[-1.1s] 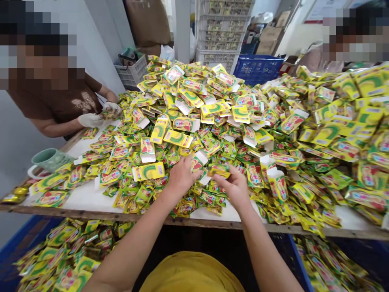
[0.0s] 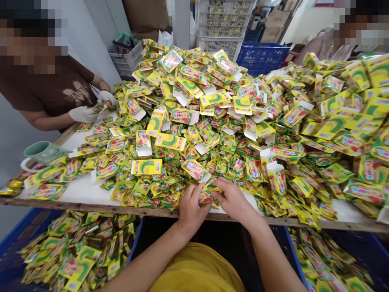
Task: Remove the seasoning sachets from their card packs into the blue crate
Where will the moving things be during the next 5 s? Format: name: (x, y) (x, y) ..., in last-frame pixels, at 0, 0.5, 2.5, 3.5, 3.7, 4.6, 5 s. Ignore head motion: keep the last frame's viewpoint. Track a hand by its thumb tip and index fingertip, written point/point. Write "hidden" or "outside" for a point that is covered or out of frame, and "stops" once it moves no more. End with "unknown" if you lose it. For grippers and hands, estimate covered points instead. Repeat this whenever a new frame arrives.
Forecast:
yellow card pack: (196, 170) (196, 170) (196, 170) (206, 189) (207, 195) (202, 196) (207, 201)
green-yellow seasoning sachet: hidden hidden (211, 165) (222, 179) (210, 188) hidden hidden
left hand: (207, 200)/(204, 183) (208, 204)/(206, 202) unknown
right hand: (215, 192)/(209, 189) (206, 200)/(201, 200) (219, 169)/(212, 169) (218, 179)/(218, 178) (216, 189)/(211, 189) (207, 198)/(203, 196) (214, 202)/(217, 198)

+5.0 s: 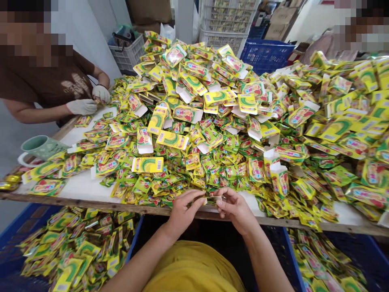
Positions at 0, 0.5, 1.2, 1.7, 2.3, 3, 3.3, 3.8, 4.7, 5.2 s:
yellow card pack: (210, 200) (204, 194) (204, 197) (204, 189) hidden hidden hidden hidden hidden hidden
green-yellow seasoning sachet: hidden hidden hidden hidden (202, 183) (181, 198) (192, 194) (191, 200) (193, 201) (208, 188)
left hand: (206, 201)/(210, 196) (201, 191)/(206, 189) (203, 195)/(206, 189) (201, 187)/(206, 179) (122, 239)/(126, 236) (173, 199)/(181, 195) (184, 203)/(186, 197) (185, 200)/(186, 202) (147, 173)/(154, 157) (155, 171)/(149, 165)
right hand: (217, 201)/(219, 197) (209, 193)/(208, 190) (208, 192)/(206, 189) (230, 171)/(239, 170) (202, 184)/(207, 185) (188, 199)/(184, 197) (196, 189)/(199, 187) (190, 199)/(194, 198) (192, 212)/(188, 211) (204, 188)/(204, 184)

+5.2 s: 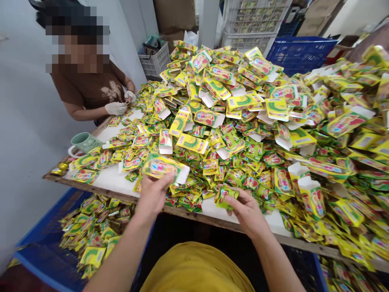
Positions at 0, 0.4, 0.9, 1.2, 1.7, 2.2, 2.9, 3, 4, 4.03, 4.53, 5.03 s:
yellow card pack: (165, 169) (216, 204) (223, 205) (222, 199) (215, 199) (215, 200) (218, 208) (216, 204) (216, 203) (215, 204) (214, 200) (75, 224)
green-yellow seasoning sachet: (226, 196) (239, 208) (231, 192) (225, 195) hidden hidden hidden hidden hidden hidden hidden hidden
left hand: (176, 173)/(170, 166) (213, 205)/(211, 188) (224, 201)/(224, 198) (226, 202)/(226, 197) (219, 203)/(220, 198) (216, 205)/(218, 201) (217, 210)/(220, 202) (217, 206)/(218, 199) (215, 199)/(221, 195) (214, 200)/(221, 195) (211, 206)/(214, 193) (96, 211)/(84, 198)
right hand: (222, 196)/(221, 191) (234, 206)/(233, 202) (235, 196)/(231, 190) (236, 201)/(228, 200) (224, 195)/(217, 195) (216, 207)/(214, 205) (220, 210)/(225, 208) (221, 206)/(222, 205) (219, 200)/(218, 196) (219, 201)/(218, 197) (231, 192)/(226, 189) (235, 173)/(235, 173)

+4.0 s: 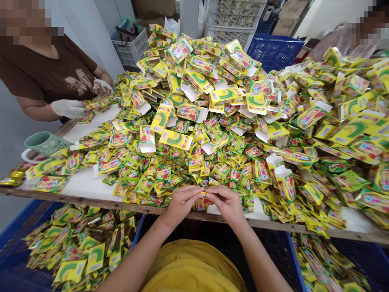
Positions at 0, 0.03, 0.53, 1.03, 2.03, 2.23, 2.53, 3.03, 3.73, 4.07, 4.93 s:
yellow card pack: (202, 200) (202, 200) (201, 196) (39, 243) hidden hidden hidden hidden hidden hidden hidden
yellow card pack: (176, 140) (176, 140) (176, 140) (176, 140) (206, 194) (208, 196) (208, 195) (207, 197) (208, 198) (206, 196) (214, 206)
green-yellow seasoning sachet: hidden hidden hidden (230, 167) (236, 177) (218, 185) (211, 191) hidden hidden hidden hidden
left hand: (202, 195)/(207, 191) (201, 196)/(207, 191) (198, 202)/(200, 190) (67, 223)/(49, 211) (209, 198)/(208, 194) (213, 197)/(212, 194) (210, 199)/(206, 202) (208, 199)/(210, 197) (207, 197)/(208, 192) (206, 191)/(207, 185) (210, 214)/(228, 208)
right hand: (206, 195)/(205, 192) (206, 197)/(205, 193) (217, 186)/(213, 184) (220, 167)/(221, 167) (229, 178)/(232, 172) (221, 186)/(220, 181) (214, 192)/(209, 192) (213, 198)/(209, 196) (211, 198)/(209, 194) (211, 191)/(210, 189) (232, 174)/(236, 172)

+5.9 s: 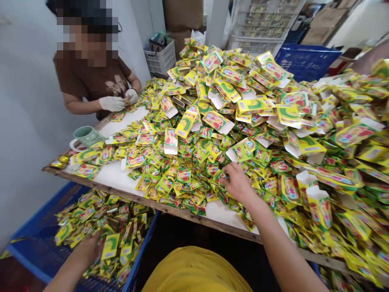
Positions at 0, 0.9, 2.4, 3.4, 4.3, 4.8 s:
yellow card pack: (171, 141) (171, 140) (231, 209) (232, 211) (232, 210) (235, 212)
green-yellow seasoning sachet: (221, 178) (247, 207) hidden hidden hidden hidden
left hand: (103, 235)/(108, 231) (172, 146)/(172, 136) (230, 205)/(234, 202) (233, 209)/(235, 208) (230, 211)/(235, 203) (229, 212)/(236, 210)
right hand: (222, 177)/(221, 172) (241, 208)/(243, 205) (243, 205)/(239, 200) (239, 208)/(237, 204) (240, 210)/(239, 210) (239, 215)/(236, 213)

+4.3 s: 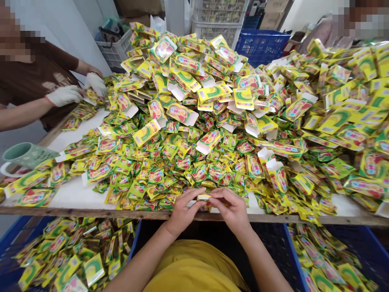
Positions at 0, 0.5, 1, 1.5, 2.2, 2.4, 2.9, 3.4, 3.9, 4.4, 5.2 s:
yellow card pack: (208, 141) (208, 141) (208, 141) (208, 141) (208, 141) (208, 141) (209, 140) (196, 195) (196, 194) (196, 199) (194, 202)
green-yellow seasoning sachet: hidden hidden hidden hidden (224, 181) (214, 175) (215, 180) (214, 180) (226, 182) (199, 191) hidden
right hand: (211, 198)/(210, 198) (211, 202)/(208, 201) (215, 191)/(210, 189) (210, 187)/(212, 182) (221, 179)/(226, 179) (211, 177)/(215, 172) (215, 183)/(213, 178) (211, 182)/(211, 175) (216, 185)/(217, 179) (211, 199)/(199, 199) (197, 200)/(197, 199)

